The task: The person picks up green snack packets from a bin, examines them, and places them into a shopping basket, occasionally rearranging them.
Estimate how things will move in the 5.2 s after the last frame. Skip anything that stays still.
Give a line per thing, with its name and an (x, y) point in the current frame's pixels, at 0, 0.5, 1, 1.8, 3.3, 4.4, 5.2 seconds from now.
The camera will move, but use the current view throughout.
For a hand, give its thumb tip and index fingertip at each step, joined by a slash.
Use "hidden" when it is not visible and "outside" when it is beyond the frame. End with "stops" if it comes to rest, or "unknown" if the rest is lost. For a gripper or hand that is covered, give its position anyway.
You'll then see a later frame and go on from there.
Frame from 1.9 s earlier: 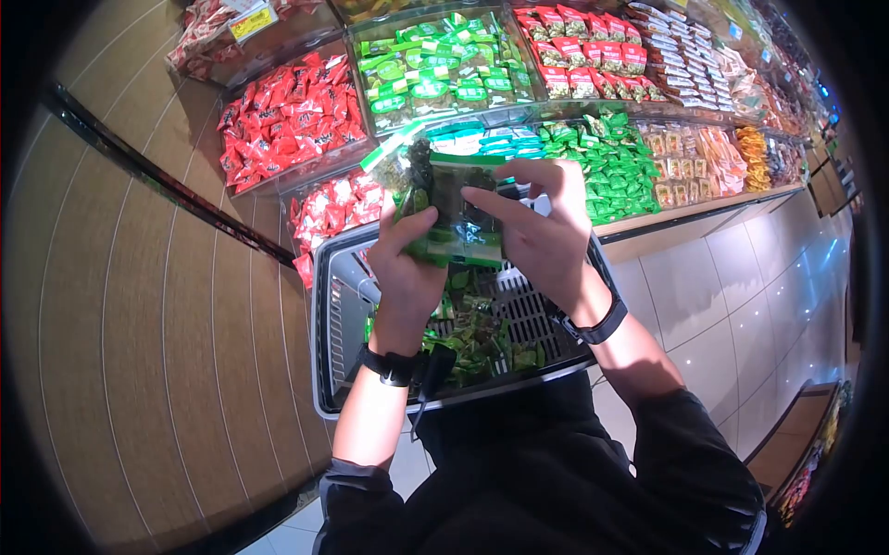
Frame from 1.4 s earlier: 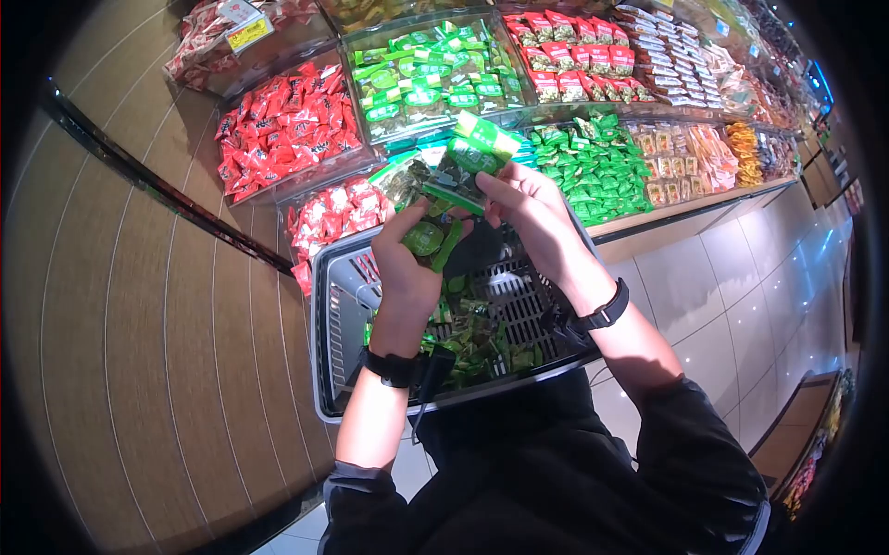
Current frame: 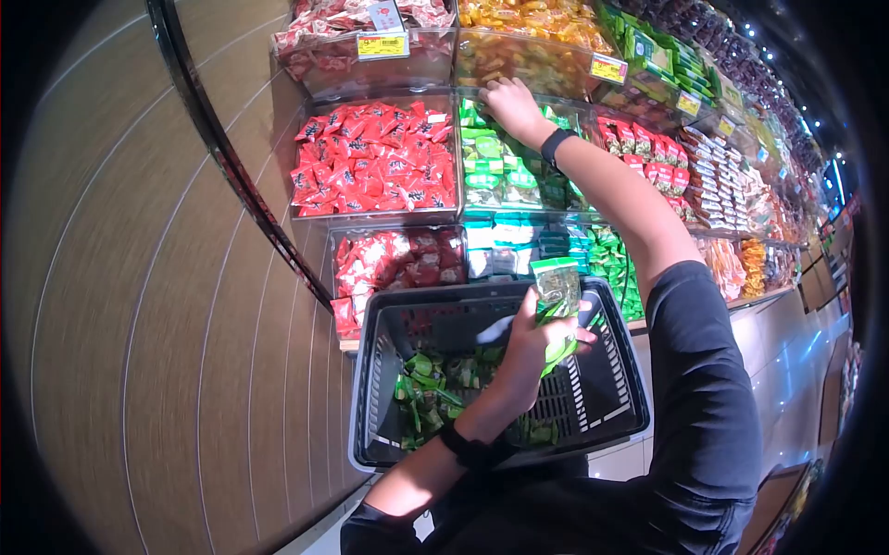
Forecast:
green snack packet: (557, 289) (555, 284) (580, 298) (605, 271) (571, 300) (573, 308) (556, 324)
green snack packet: (558, 350) (557, 346) (565, 357) (546, 330) (509, 299) (516, 297) (497, 300)
left hand: (570, 318)/(565, 286) (566, 312)/(564, 280) (573, 325)/(590, 284) (536, 279)/(561, 298) (540, 290)/(522, 262) (557, 293)/(540, 270) (535, 292)/(537, 277)
right hand: (489, 110)/(489, 102) (468, 132)/(470, 114) (636, 240)/(616, 234) (618, 284)/(626, 275) (585, 321)/(587, 289) (590, 316)/(581, 332) (586, 328)/(577, 355)

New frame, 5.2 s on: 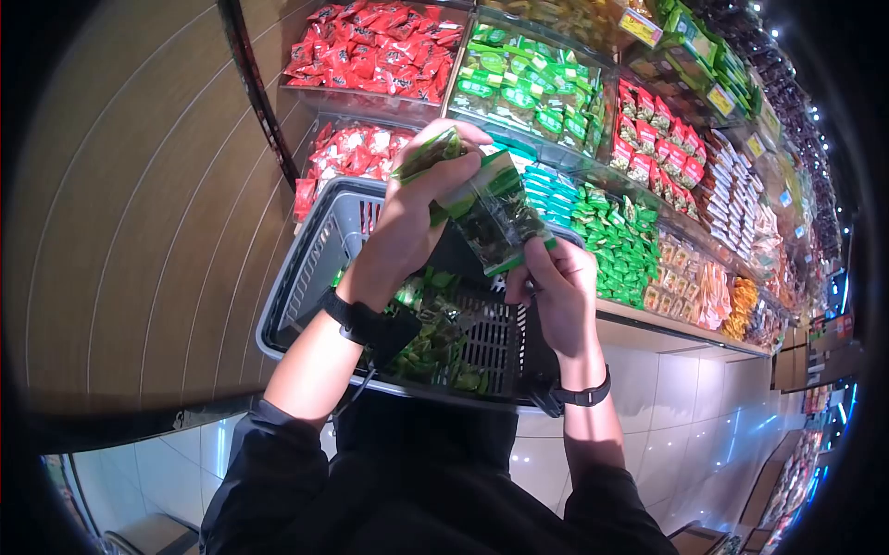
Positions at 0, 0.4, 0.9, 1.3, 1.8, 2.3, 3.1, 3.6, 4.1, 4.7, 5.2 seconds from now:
green snack packet: (496, 214) (503, 221) (542, 239) (537, 237) (562, 275) (575, 291) (536, 213) (504, 160) (558, 48) hidden hidden
green snack packet: (428, 155) (432, 162) (452, 184) (451, 179) (477, 227) (499, 250) (482, 182) (456, 190) (453, 187) (469, 213) (516, 260)
gray plastic shopping basket: (421, 302) (421, 302) (421, 302) (421, 302) (421, 302) (421, 302) (421, 302) (421, 302) (421, 302) (421, 302) (448, 309)
left hand: (474, 158)/(482, 145) (481, 172)/(484, 153) (498, 209)/(504, 171) (493, 203)/(502, 167) (499, 273)/(534, 209) (517, 300)/(555, 241) (510, 198)/(515, 187) (471, 145)/(486, 154) (465, 151)/(477, 155) (467, 158)/(503, 170) (539, 218)/(557, 228)
right hand: (534, 238)/(516, 269) (558, 233)/(522, 236) (610, 230)/(567, 215) (606, 231)/(562, 213) (613, 237)/(595, 246) (567, 278)/(608, 252) (540, 239)/(574, 208) (516, 195)/(526, 181) (563, 48)/(564, 42) (591, 118)/(594, 81) (576, 382)/(577, 365)

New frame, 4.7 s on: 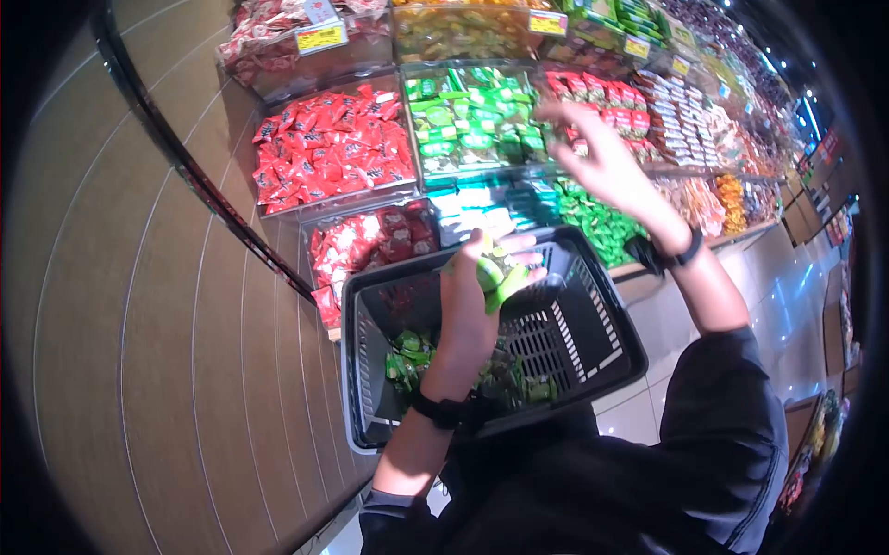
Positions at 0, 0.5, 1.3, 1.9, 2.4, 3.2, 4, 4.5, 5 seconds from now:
green snack packet: (499, 275) (549, 291) (605, 311) (694, 312) (568, 246) (598, 259) (557, 252) (571, 139) (515, 75)
gray plastic shopping basket: (489, 341) (497, 344) (546, 340) (531, 340) stops
left hand: (479, 233)/(507, 226) (553, 254)/(566, 249) (625, 272)/(620, 244) (715, 260)/(700, 222) (559, 217)/(526, 180) (613, 282)/(602, 267) (573, 298)/(568, 274) (609, 284)/(576, 246) (622, 282)/(620, 260)
right hand: (557, 150)/(545, 114) (629, 353)/(624, 340) (671, 409)/(672, 397) (693, 388)/(693, 375) (585, 268)/(565, 273) (605, 216)/(604, 223) (555, 274)/(574, 250) (575, 156)/(586, 134) (528, 87)/(508, 64)

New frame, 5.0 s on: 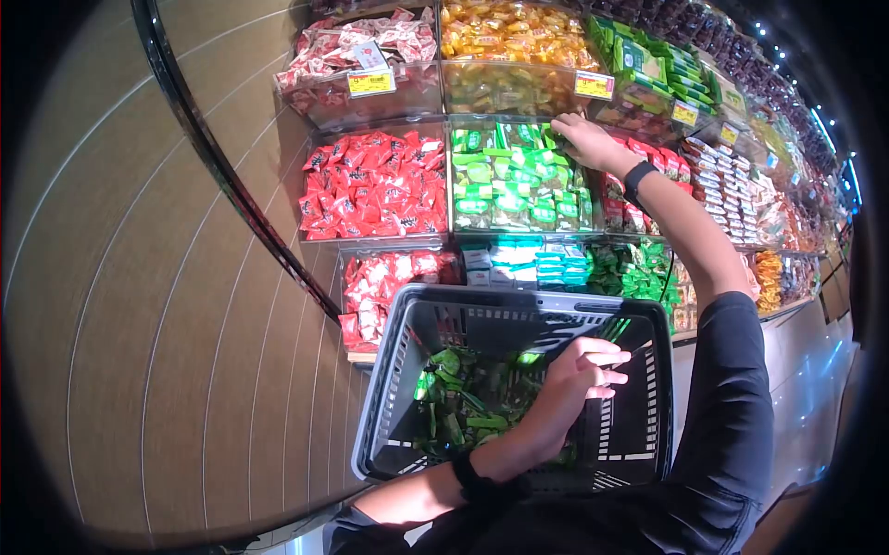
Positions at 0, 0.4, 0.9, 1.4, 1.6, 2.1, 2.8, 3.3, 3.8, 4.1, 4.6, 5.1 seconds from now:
green snack packet: hidden hidden hidden hidden hidden hidden (508, 353) (594, 295) (563, 325) (571, 323) (564, 340) (577, 324)
green snack packet: hidden hidden hidden hidden hidden hidden (499, 376) (594, 344) (551, 378) (534, 367) (529, 370) (520, 369)
gray plastic shopping basket: (517, 386) (517, 386) (517, 386) (517, 386) (523, 398) (513, 401) (520, 406) stops
left hand: (608, 373)/(616, 349) (621, 370)/(631, 356) (576, 421)/(579, 357) (406, 484)/(412, 476) (432, 482)/(436, 482) (434, 479)/(440, 481) (446, 485)/(446, 460) (599, 382)/(590, 315) (576, 347)/(584, 339) (561, 333)/(572, 333) (554, 343)/(563, 334) (540, 335)/(549, 333)
right hand: (570, 150)/(552, 126) (569, 142)/(561, 133) (725, 359)/(722, 327) (569, 443)/(556, 416) (513, 406)/(512, 371) (492, 402)/(494, 359) (522, 396)/(516, 367) (571, 372)/(610, 281) (581, 345)/(577, 330) (597, 331)/(597, 334) (581, 348)/(585, 350) (586, 344)/(586, 336)

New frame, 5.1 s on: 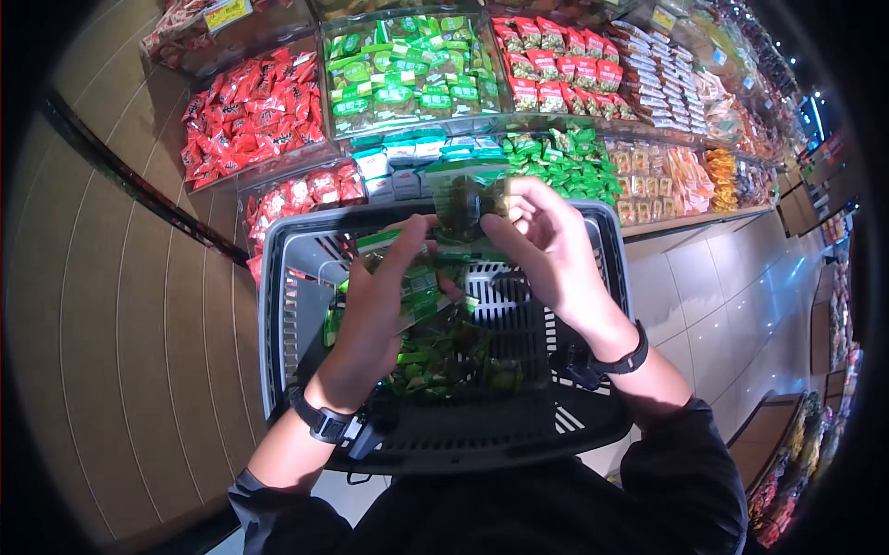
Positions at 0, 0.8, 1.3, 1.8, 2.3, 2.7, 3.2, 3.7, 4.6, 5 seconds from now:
green snack packet: (468, 205) (463, 253) (423, 229) (463, 227) (356, 37) (343, 42) hidden hidden hidden hidden
green snack packet: (403, 275) (404, 274) (383, 266) (413, 284) (429, 280) (441, 268) (439, 292) (454, 299) (498, 287) (530, 310)
left hand: (417, 225)/(439, 225) (453, 270)/(426, 208) (433, 255)/(403, 221) (442, 256)/(442, 248) (472, 267)/(471, 261) (488, 268)/(483, 255) (440, 240)/(469, 232) (414, 233)/(481, 223) (478, 300)/(469, 249) (501, 317)/(505, 295)
right hand: (484, 231)/(484, 221) (494, 233)/(492, 234) (448, 293)/(446, 235) (476, 245)/(467, 205) (372, 33)/(350, 22) (357, 40)/(351, 35) (338, 44)/(331, 25) (611, 293)/(559, 248) (529, 259)/(518, 249) (562, 248)/(535, 249)

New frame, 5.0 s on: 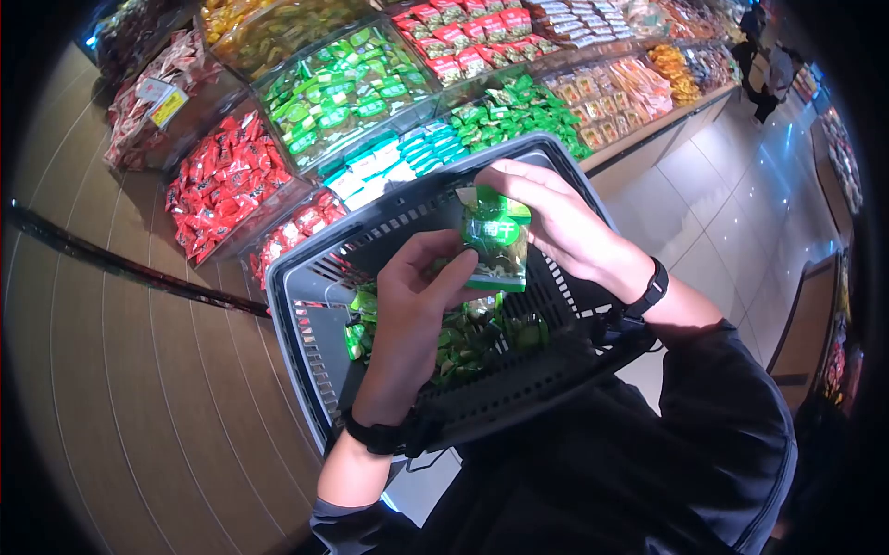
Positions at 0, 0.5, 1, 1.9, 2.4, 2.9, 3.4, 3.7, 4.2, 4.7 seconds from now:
green snack packet: (495, 240) (494, 246) (435, 271) (471, 287) (473, 289) (470, 283) (466, 279) (429, 199) (436, 208) (453, 204)
left hand: (470, 256)/(471, 238) (475, 260)/(466, 235) (395, 226)/(476, 210) (417, 229)/(518, 258) (406, 227)/(524, 257) (410, 222)/(520, 243) (406, 223)/(518, 240) (392, 228)/(421, 219) (394, 229)/(410, 216) (421, 221)/(438, 221)
right hand: (497, 175)/(476, 186) (490, 189)/(478, 202) (531, 182)/(498, 207) (501, 223)/(520, 242) (503, 224)/(518, 243) (502, 212)/(503, 236) (495, 208)/(504, 232) (496, 208)/(494, 214) (486, 255)/(476, 258) (472, 237)/(456, 196)

